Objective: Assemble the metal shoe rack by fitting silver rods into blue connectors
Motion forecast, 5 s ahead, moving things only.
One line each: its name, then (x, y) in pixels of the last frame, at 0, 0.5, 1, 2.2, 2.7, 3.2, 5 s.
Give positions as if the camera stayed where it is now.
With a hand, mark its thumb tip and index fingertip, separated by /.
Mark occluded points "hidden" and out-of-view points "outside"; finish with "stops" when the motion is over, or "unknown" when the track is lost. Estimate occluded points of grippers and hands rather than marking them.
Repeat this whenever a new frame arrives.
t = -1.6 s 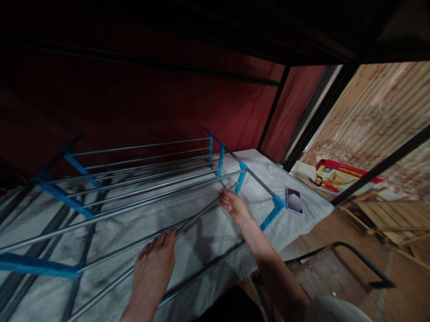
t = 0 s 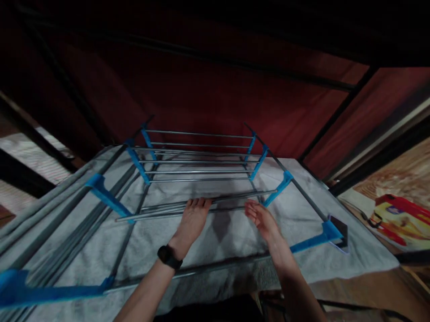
silver metal rod: (200, 205) (193, 212) (190, 206) (195, 201) (193, 201) (194, 202) (204, 199)
metal shoe rack with blue connectors: (200, 192) (200, 192) (200, 192) (200, 192) (199, 197) (198, 197) (201, 201)
left hand: (204, 208)/(212, 202) (210, 209)/(213, 205) (211, 203)/(215, 200) (63, 225)/(67, 218) (123, 206)/(124, 202) (123, 205)/(125, 200) unknown
right hand: (253, 206)/(252, 203) (218, 197)/(213, 195) (152, 209)/(146, 209) (129, 207)/(119, 200) (133, 207)/(119, 201) (130, 208)/(124, 205) (214, 207)/(208, 205)

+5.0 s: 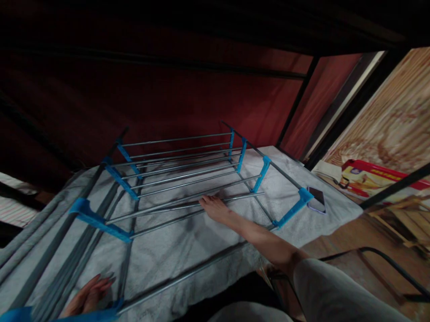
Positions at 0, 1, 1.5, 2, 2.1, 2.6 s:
silver metal rod: (198, 205) (214, 226) (202, 208) (199, 196) (199, 194) (199, 188)
right hand: (207, 206)/(201, 206) (218, 228)/(212, 227) (210, 212)/(205, 207) (205, 200)/(199, 195) (205, 199)/(198, 193) (204, 191)/(196, 188)

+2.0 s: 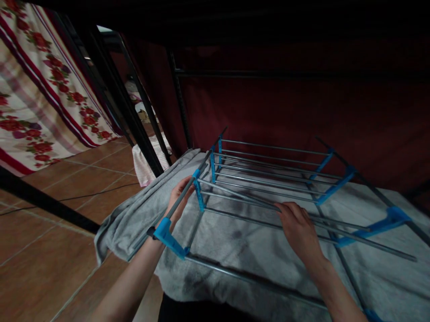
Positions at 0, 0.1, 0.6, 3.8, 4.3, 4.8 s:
silver metal rod: (274, 207) (274, 204) (275, 198) (266, 190) (267, 191) (272, 196)
right hand: (279, 214)/(273, 205) (279, 212)/(273, 203) (281, 204)/(273, 197) (277, 198)/(270, 192) (276, 198)/(270, 189) (287, 223)/(274, 210)

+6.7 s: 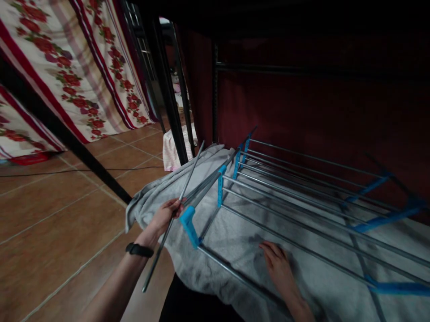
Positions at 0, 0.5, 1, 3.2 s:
silver metal rod: (179, 201) (167, 204) (179, 210) (292, 176)
left hand: (183, 201)/(185, 202) (169, 202)/(170, 194) (194, 212)/(188, 204) (265, 170)/(268, 168)
right hand: (269, 255)/(258, 246) (261, 261)/(252, 254) (256, 286)/(241, 254) (360, 195)/(351, 190)

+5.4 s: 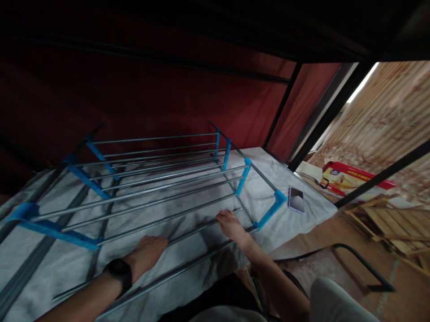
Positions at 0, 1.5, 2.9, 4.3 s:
silver metal rod: (171, 242) (195, 244) stops
metal shoe rack with blue connectors: (176, 197) (181, 192) stops
right hand: (220, 222)/(216, 223) (234, 155)/(232, 152) (232, 153)/(232, 153) (237, 155)/(239, 159)

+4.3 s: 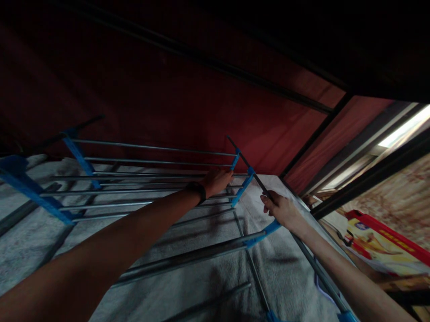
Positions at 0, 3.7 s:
metal shoe rack with blue connectors: (173, 231) (116, 288)
right hand: (263, 196)/(262, 201) (156, 285)/(147, 256)

